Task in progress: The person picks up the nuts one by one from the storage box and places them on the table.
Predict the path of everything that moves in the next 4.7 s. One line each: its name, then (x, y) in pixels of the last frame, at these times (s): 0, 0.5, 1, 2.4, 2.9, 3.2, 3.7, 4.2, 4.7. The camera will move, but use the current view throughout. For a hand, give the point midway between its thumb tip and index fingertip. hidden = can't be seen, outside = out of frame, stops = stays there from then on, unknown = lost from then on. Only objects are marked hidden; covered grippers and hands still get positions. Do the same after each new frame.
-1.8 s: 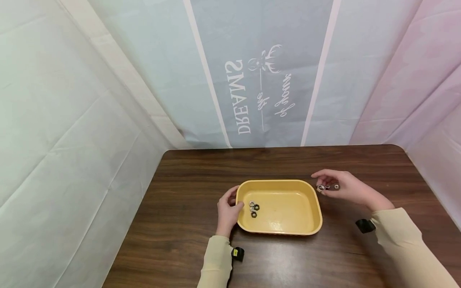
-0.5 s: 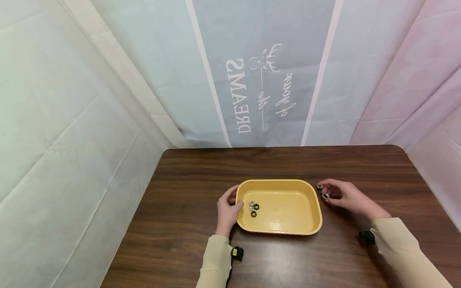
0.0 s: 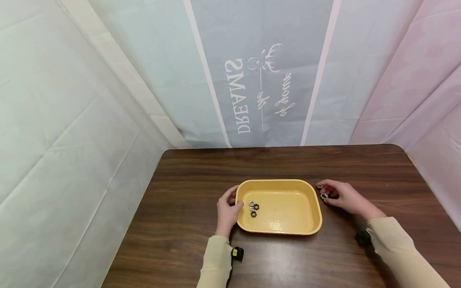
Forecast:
right hand: (326, 194) (325, 194) (325, 194) (330, 195) (322, 194) (317, 193) (304, 191) (286, 186) (274, 186)

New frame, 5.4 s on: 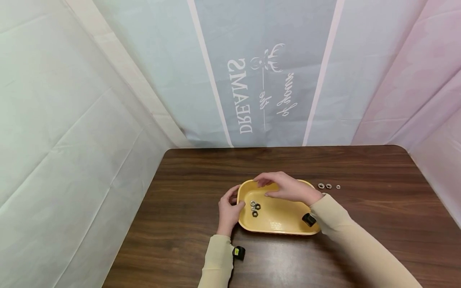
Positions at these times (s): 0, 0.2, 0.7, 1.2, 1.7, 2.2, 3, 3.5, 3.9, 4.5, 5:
black nut: (257, 206) (257, 206) (257, 206) (257, 206) (258, 207) (259, 207) (261, 208) (261, 207) (262, 206) (265, 201) (270, 195)
right hand: (263, 189) (261, 192) (259, 201) (260, 204) (259, 205) (259, 206) (261, 207) (261, 207) (262, 205) (264, 199) (269, 192)

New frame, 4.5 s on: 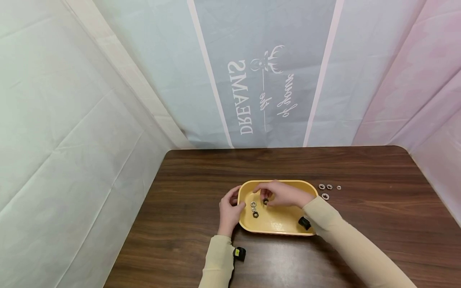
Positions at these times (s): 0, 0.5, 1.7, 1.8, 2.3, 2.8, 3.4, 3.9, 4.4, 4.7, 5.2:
black nut: (266, 202) (270, 195) (296, 189) (299, 190) (317, 189) (332, 191) (336, 195) stops
right hand: (265, 200) (270, 193) (296, 187) (299, 187) (317, 186) (334, 189) (338, 193) stops

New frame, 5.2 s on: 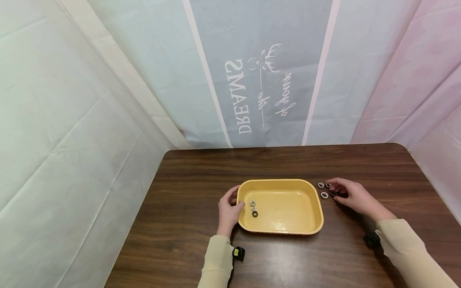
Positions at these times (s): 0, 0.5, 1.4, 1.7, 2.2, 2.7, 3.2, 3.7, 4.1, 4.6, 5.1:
right hand: (336, 192) (338, 191) (326, 187) (318, 187) (306, 184) (291, 182) (276, 183) (265, 187) (260, 189) (256, 192) (254, 198)

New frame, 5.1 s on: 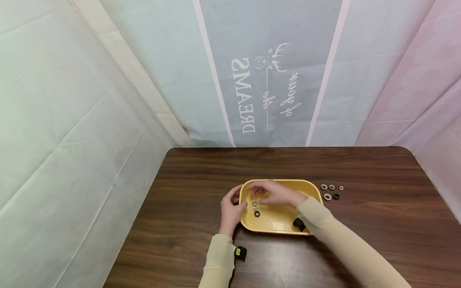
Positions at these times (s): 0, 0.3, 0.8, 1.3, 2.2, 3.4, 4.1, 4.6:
silver nut: (255, 203) (255, 203) (255, 203) (256, 204) (256, 205) (261, 194) (275, 184) (294, 183)
right hand: (257, 198) (256, 200) (256, 203) (257, 204) (257, 204) (261, 192) (275, 183) (294, 181)

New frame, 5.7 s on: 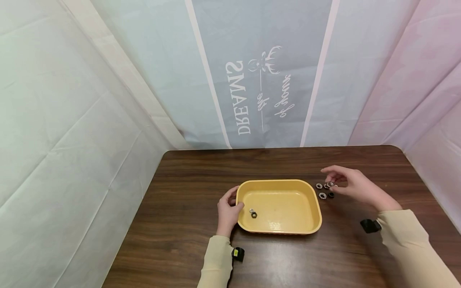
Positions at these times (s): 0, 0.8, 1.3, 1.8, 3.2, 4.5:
silver nut: (331, 184) (344, 192) (344, 194) (342, 195) (342, 194) hidden
right hand: (332, 182) (347, 190) (347, 192) (345, 192) (346, 190) (319, 186)

